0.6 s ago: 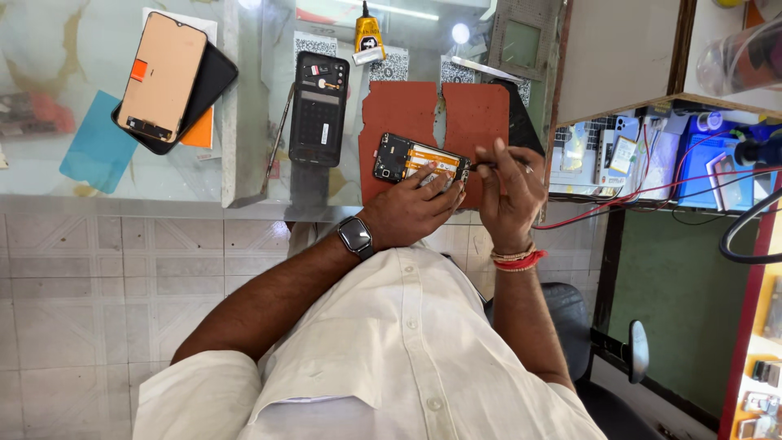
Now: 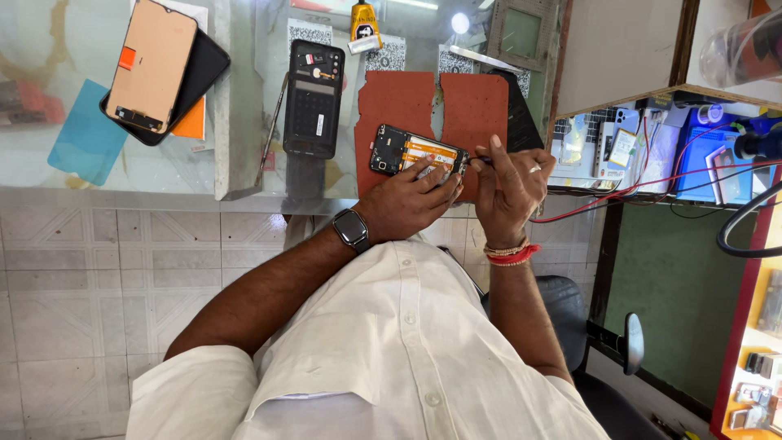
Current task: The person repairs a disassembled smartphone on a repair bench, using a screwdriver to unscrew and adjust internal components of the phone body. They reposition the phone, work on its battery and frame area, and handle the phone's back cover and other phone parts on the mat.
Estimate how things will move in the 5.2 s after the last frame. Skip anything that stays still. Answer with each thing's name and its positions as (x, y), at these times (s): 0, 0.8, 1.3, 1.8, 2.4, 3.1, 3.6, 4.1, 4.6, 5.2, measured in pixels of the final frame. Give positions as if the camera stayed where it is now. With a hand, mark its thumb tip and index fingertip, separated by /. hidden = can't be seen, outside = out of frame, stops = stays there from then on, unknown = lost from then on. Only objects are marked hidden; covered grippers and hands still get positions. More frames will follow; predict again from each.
small dark purple screwdriver: (486, 158) (487, 167) (504, 159) (439, 140) (332, 115) (414, 114) (429, 143) (426, 146) (427, 147) (409, 151)
left hand: (442, 211)/(460, 188) (382, 205)/(387, 174) (381, 208)/(386, 175) (360, 208)/(349, 186) (304, 207)/(264, 165) (328, 220)/(309, 191) (389, 205)/(378, 180) (387, 201)/(374, 175) (388, 201)/(374, 175) (388, 205)/(378, 180)
right hand: (476, 152)/(494, 131) (471, 163)/(506, 144) (495, 157)/(544, 139) (428, 143)/(461, 113) (320, 114)/(327, 76) (404, 121)/(437, 84) (421, 147)/(447, 119) (419, 150)/(444, 121) (420, 150)/(445, 122) (406, 152)/(420, 125)

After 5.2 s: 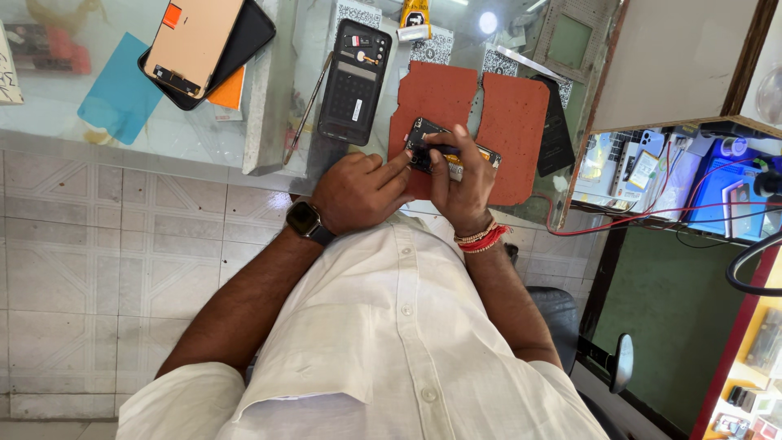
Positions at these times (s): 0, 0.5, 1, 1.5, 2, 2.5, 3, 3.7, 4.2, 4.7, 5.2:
small dark purple screwdriver: (441, 148) (437, 140) (445, 135) (438, 136) (439, 138) (439, 139) (434, 131) (388, 55) (449, 82) (533, 191) (530, 189)
left hand: (410, 199)/(404, 173) (420, 213)/(430, 164) (421, 212)/(425, 169) (420, 209)/(428, 165) (416, 211)/(427, 165) (419, 212)/(426, 163) (418, 210)/(423, 171) (416, 204)/(399, 187) (411, 206)/(403, 179) (429, 226)/(450, 183) (432, 222)/(449, 180)
right hand: (437, 148)/(458, 123) (440, 137)/(447, 105) (440, 139)/(445, 109) (427, 140)/(442, 105) (426, 139)/(444, 106) (427, 138)/(436, 115) (425, 132)/(452, 97) (370, 49)/outside (429, 82)/(486, 39) (519, 179)/(585, 172) (514, 175)/(579, 166)

